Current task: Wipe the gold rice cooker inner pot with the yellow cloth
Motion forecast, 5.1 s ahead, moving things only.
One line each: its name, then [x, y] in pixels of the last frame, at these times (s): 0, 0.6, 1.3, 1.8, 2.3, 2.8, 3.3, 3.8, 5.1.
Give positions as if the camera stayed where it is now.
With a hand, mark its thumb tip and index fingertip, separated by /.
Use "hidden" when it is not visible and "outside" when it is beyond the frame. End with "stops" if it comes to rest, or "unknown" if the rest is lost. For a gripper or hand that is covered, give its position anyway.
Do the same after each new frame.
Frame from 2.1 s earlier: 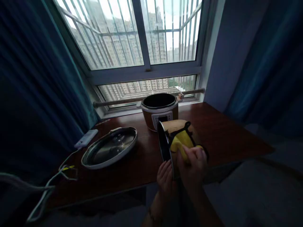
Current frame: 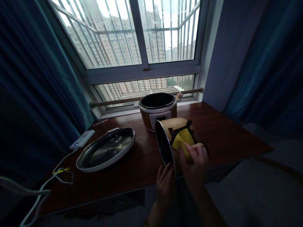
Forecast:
gold rice cooker inner pot: [175, 144] [178, 147] [184, 146] [192, 143] [191, 139] [191, 139] [188, 138] [169, 144] [168, 141]
yellow cloth with black trim: [183, 139] [199, 132] [209, 130] [188, 111] [188, 123] [188, 141] [185, 140] [170, 133] [172, 147]
left hand: [171, 179]/[175, 169] [174, 182]/[178, 172] [175, 190]/[179, 180] [181, 182]/[182, 173] [186, 176]/[184, 164] [188, 166]/[183, 151] [196, 151]/[192, 137] [183, 143]/[183, 130] [181, 163]/[186, 154]
right hand: [182, 150]/[183, 143] [200, 136]/[201, 134] [210, 136]/[209, 130] [192, 117]/[189, 114] unknown

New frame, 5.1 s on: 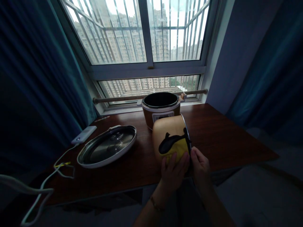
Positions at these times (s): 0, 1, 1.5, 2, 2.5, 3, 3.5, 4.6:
gold rice cooker inner pot: [171, 143] [171, 143] [172, 143] [173, 144] [173, 145] [174, 146] stops
yellow cloth with black trim: [175, 149] [172, 151] [157, 154] [159, 153] [174, 147] [156, 143] [158, 144] [159, 151]
left hand: [184, 166]/[189, 157] [185, 171]/[186, 159] [159, 160]/[152, 148] [161, 159]/[155, 147] [189, 168]/[189, 154] [164, 161]/[162, 148] [165, 160]/[162, 148] [161, 157]/[156, 144]
right hand: [190, 152]/[190, 158] [187, 142]/[184, 145] [187, 133]/[181, 134] [191, 165]/[187, 161] [194, 163]/[187, 161] [190, 155]/[184, 153] [194, 164]/[191, 156] [194, 154]/[187, 153]

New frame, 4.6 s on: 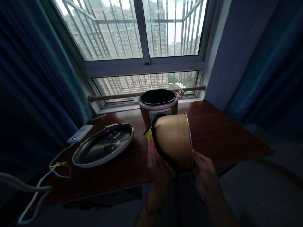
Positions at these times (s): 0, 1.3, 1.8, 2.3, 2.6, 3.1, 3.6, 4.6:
yellow cloth with black trim: [156, 149] [163, 143] [157, 157] [161, 159] [169, 150] [154, 146] [161, 164] [169, 154]
left hand: [158, 155]/[152, 143] [174, 161]/[175, 149] [156, 157]/[153, 146] [160, 160]/[153, 149] [181, 167]/[179, 155] [166, 165]/[162, 154] [158, 160]/[156, 150] [178, 172]/[181, 163]
right hand: [191, 151]/[183, 151] [191, 157]/[185, 158] [193, 146]/[186, 141] [193, 160]/[188, 157] [191, 160]/[185, 160] [191, 153]/[184, 151] [194, 152]/[188, 145] [194, 162]/[187, 162]

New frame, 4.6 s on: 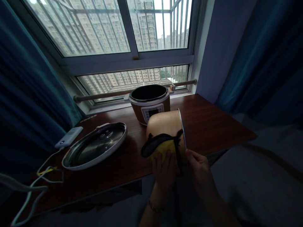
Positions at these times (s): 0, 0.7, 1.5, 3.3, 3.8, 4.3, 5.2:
gold rice cooker inner pot: [166, 140] [182, 140] [170, 147] [165, 143] stops
yellow cloth with black trim: [162, 148] [152, 177] [156, 195] [159, 200] [169, 201] [175, 164] [182, 125]
left hand: [172, 163]/[174, 154] [145, 161]/[150, 162] [150, 162]/[148, 153] unknown
right hand: [185, 151]/[179, 152] [208, 151]/[201, 149] [196, 157]/[190, 154] [173, 182]/[165, 180] unknown

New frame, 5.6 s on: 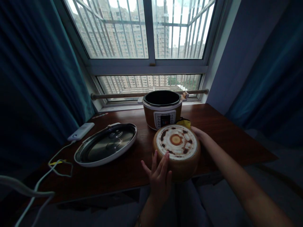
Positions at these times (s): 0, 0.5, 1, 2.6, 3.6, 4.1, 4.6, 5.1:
yellow cloth with black trim: [185, 124] [178, 138] [185, 149] [189, 156] [186, 134] [199, 147] [177, 174] [159, 159]
left hand: [168, 169]/[168, 155] [168, 168]/[167, 154] [168, 168]/[166, 155] [168, 170]/[167, 156] [167, 170]/[166, 155] [169, 169]/[166, 155] [168, 186]/[157, 168] [146, 143]/[146, 140]
right hand: [182, 128]/[179, 129] [176, 144]/[170, 139] [181, 157]/[175, 151] [188, 173]/[186, 160] [184, 129]/[182, 125] [198, 144]/[193, 143] [175, 187]/[176, 170] [187, 167]/[182, 155]

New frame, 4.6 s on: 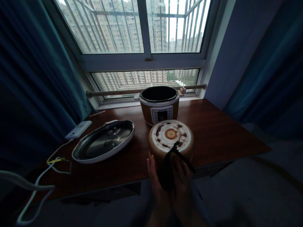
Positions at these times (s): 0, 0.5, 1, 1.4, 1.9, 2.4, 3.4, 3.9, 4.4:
yellow cloth with black trim: [173, 168] [155, 154] [159, 140] [160, 137] [175, 157] [174, 148] hidden [146, 148] [164, 151]
left hand: [165, 179]/[154, 162] [142, 139]/[142, 136] [155, 133]/[156, 130] [161, 143]/[161, 135] [186, 169]/[190, 154] [174, 156]/[177, 146] unknown
right hand: [171, 179]/[172, 163] [183, 160]/[178, 149] [193, 150]/[190, 140] [193, 132]/[191, 126] [195, 134]/[190, 128] stops

